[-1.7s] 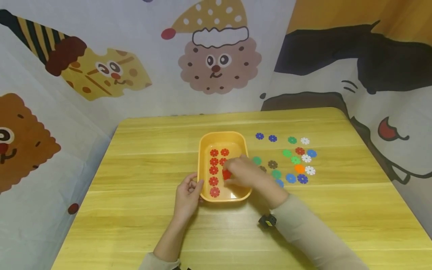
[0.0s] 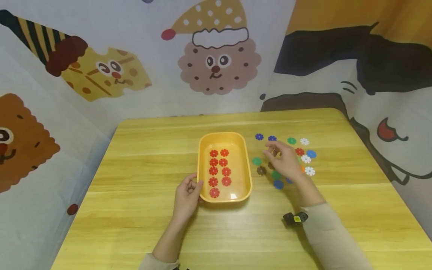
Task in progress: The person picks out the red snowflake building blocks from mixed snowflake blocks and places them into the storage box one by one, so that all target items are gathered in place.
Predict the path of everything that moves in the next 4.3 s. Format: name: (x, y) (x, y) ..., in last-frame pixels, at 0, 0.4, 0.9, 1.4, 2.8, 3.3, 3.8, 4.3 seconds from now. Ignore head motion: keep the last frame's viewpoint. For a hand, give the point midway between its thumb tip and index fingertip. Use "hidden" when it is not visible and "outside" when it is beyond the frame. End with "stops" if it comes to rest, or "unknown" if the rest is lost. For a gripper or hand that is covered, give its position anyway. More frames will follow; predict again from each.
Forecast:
red snowflake block: (300, 151) (300, 151) (300, 151) (300, 151) (287, 152) (269, 152) (250, 159) (236, 169)
right hand: (266, 150) (282, 147) (294, 148) (299, 150) (285, 152) (267, 154) (247, 162) (234, 172)

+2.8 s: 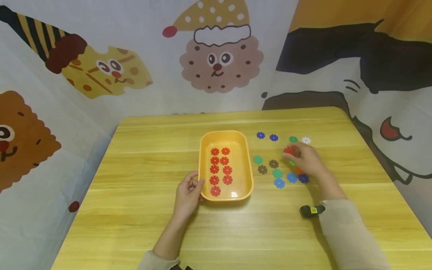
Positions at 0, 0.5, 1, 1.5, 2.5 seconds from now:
red snowflake block: (289, 151) (271, 152) (251, 159) (238, 168) (228, 190)
right hand: (287, 151) (268, 153) (249, 161) (235, 171) (225, 188)

